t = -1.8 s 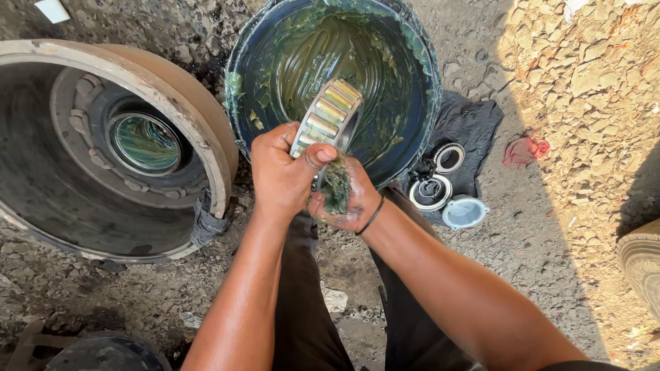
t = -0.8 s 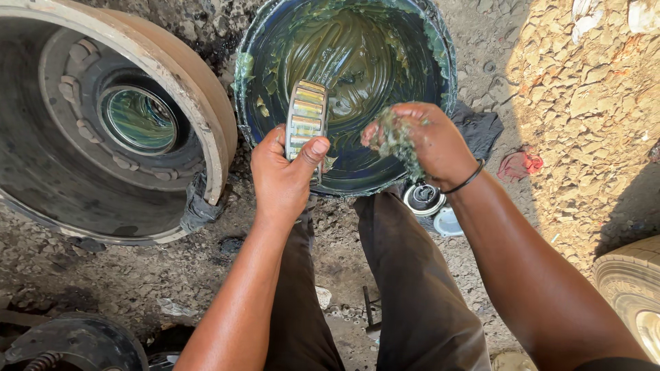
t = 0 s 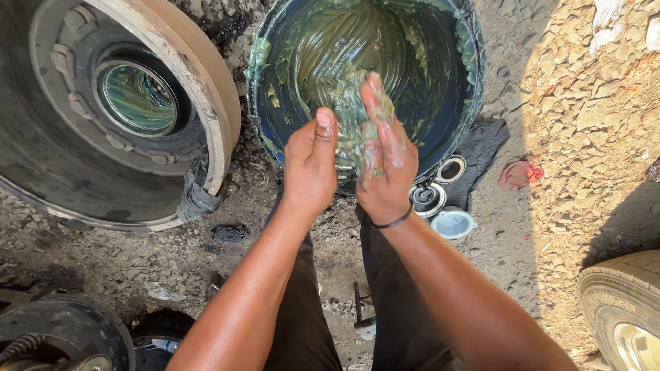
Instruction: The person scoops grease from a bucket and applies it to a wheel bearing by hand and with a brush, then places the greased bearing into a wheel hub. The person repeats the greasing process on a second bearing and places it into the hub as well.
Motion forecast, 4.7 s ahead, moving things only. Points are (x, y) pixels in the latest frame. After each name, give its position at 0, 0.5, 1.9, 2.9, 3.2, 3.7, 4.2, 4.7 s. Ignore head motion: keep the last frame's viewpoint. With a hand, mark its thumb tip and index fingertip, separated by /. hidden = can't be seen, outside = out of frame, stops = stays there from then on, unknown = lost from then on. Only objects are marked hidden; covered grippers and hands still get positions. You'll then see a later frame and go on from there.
large tapered roller bearing: (351, 134) (327, 140) (320, 164) (332, 175) (340, 171) (313, 177) (327, 190) (324, 179)
left hand: (323, 107)/(327, 145) (296, 138)/(313, 165) (279, 148)/(318, 169) (311, 190)/(322, 193) (328, 176)/(325, 187) (285, 154)/(318, 170) (289, 205)/(307, 205) (287, 194)/(315, 197)
right hand: (374, 128)/(365, 99) (354, 104)/(339, 84) (320, 145)/(326, 120) (356, 167)/(349, 129) (374, 145)/(377, 89) (331, 162)/(308, 143) (343, 160)/(333, 162) (329, 168)/(317, 166)

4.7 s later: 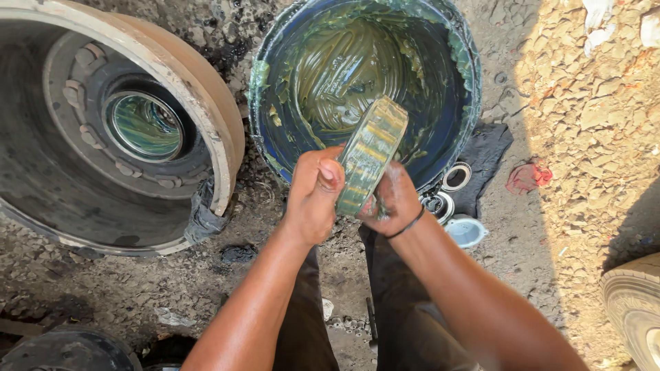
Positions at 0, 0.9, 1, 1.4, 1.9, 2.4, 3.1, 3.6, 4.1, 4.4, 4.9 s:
large tapered roller bearing: (370, 157) (349, 151) (353, 167) (370, 179) (370, 197) (395, 241) (392, 293) (378, 320) (175, 272) (130, 212) (162, 154)
left hand: (327, 167)/(359, 181) (306, 117)/(334, 152) (312, 127)/(343, 143) (320, 178)/(364, 178) (324, 199)/(363, 205) (340, 262)/(386, 241) (364, 329)/(402, 295) outside/(338, 349) (142, 342)/(156, 314) (143, 240)/(151, 243) (171, 172)/(174, 164)
right hand: (369, 146)/(352, 146) (379, 164)/(363, 107) (373, 153)/(345, 125) (378, 159)/(358, 157) (368, 193)/(372, 162) (396, 227)/(395, 181) (497, 194)/(430, 145) (351, 277)/(307, 229) (176, 236)/(155, 224) (138, 188)/(108, 172) (158, 132)/(150, 121)

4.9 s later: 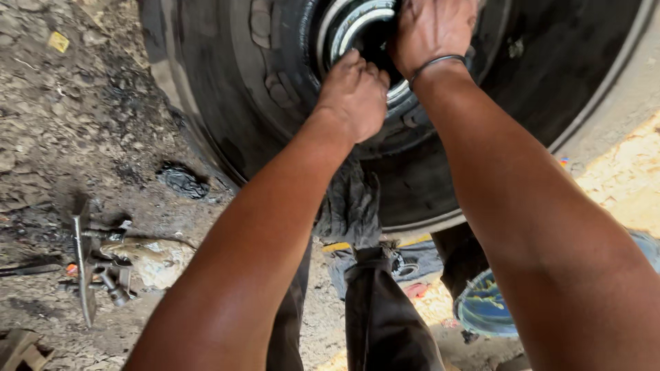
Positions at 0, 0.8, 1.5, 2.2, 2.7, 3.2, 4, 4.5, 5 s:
large tapered roller bearing: (373, 52) (354, 54) (377, 41) (391, 58) (391, 57) (393, 62) (396, 75) stops
left hand: (377, 97)/(376, 84) (350, 84)/(350, 65) (347, 58)/(341, 33) (341, 101)/(314, 80) (304, 101)/(276, 82) (350, 122)/(333, 105) (389, 153)/(385, 146) (571, 349)/(584, 337) outside

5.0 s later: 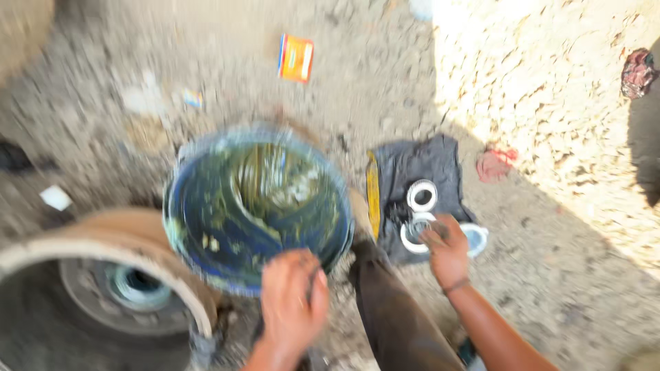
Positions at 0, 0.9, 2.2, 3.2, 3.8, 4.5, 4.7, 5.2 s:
smaller tapered roller bearing: (422, 195) (415, 209) (414, 273) (274, 277) (261, 282) (291, 268) (282, 267) (244, 295)
left hand: (319, 277)/(315, 265) (428, 272)/(426, 258) (417, 328)/(420, 297) (270, 280)/(258, 262) (214, 278)/(232, 278) (275, 259)/(267, 257) (270, 265)/(256, 258) (246, 308)/(232, 286)
right hand: (428, 234)/(430, 223) (424, 206)/(433, 201) (427, 281)/(415, 272) (285, 239)/(265, 247) (286, 238)/(266, 248) (303, 228)/(291, 239) (295, 218)/(282, 234) (279, 175)/(276, 176)

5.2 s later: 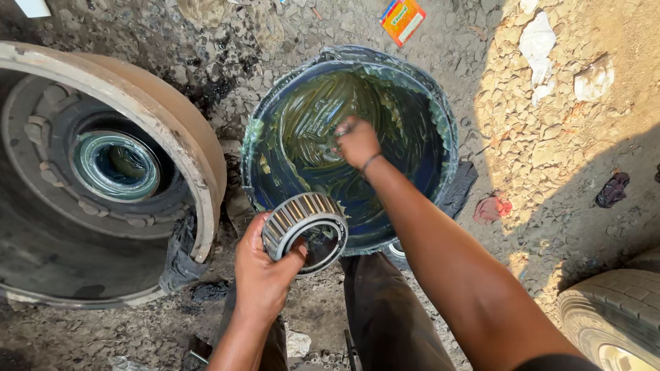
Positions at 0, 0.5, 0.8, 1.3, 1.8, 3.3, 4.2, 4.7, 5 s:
smaller tapered roller bearing: (306, 233) (285, 235) (288, 220) (322, 207) (322, 198) (375, 185) (380, 149) (379, 188) (386, 182)
left hand: (303, 247)/(296, 218) (282, 255)/(269, 227) (286, 237)/(276, 206) (307, 218)/(307, 185) (312, 208)/(309, 177) (378, 189)/(374, 162) (371, 157)/(360, 130) (380, 166)/(377, 162) (390, 159)/(385, 155)
right hand: (341, 125)/(339, 125) (276, 138)/(274, 134) (309, 166)/(305, 157) (347, 150)/(353, 139) (376, 201)/(370, 181) (393, 128)/(390, 135) (417, 132)/(394, 129) (405, 147)/(389, 151) (419, 143)/(408, 141)

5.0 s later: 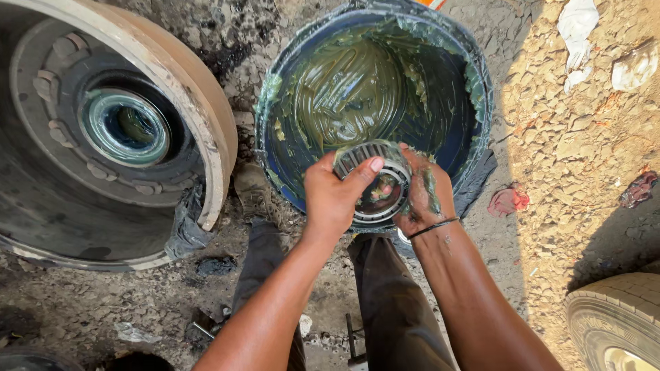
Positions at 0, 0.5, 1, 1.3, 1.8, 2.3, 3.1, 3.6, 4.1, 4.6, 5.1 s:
smaller tapered roller bearing: (372, 182) (372, 172) (371, 189) (373, 185) (391, 165) (388, 190) (355, 156) (370, 176) (395, 169) (369, 185) (368, 182)
left hand: (375, 163)/(372, 159) (368, 169)/(365, 153) (371, 184)/(373, 166) (400, 173)/(391, 160) (412, 149)/(384, 128) (387, 198)/(382, 157) (365, 155)/(353, 136) (390, 173)/(386, 159) (422, 155)/(405, 144) (382, 202)/(376, 166) (387, 199)/(380, 167)
right hand: (405, 149)/(397, 146) (433, 138)/(389, 149) (409, 127)/(383, 144) (404, 136)/(384, 140) (429, 113)/(394, 123) (490, 107)/(430, 101) (450, 143)/(419, 124) (398, 129)/(380, 133) (423, 116)/(405, 125) (439, 194)/(415, 167) (450, 214)/(430, 188)

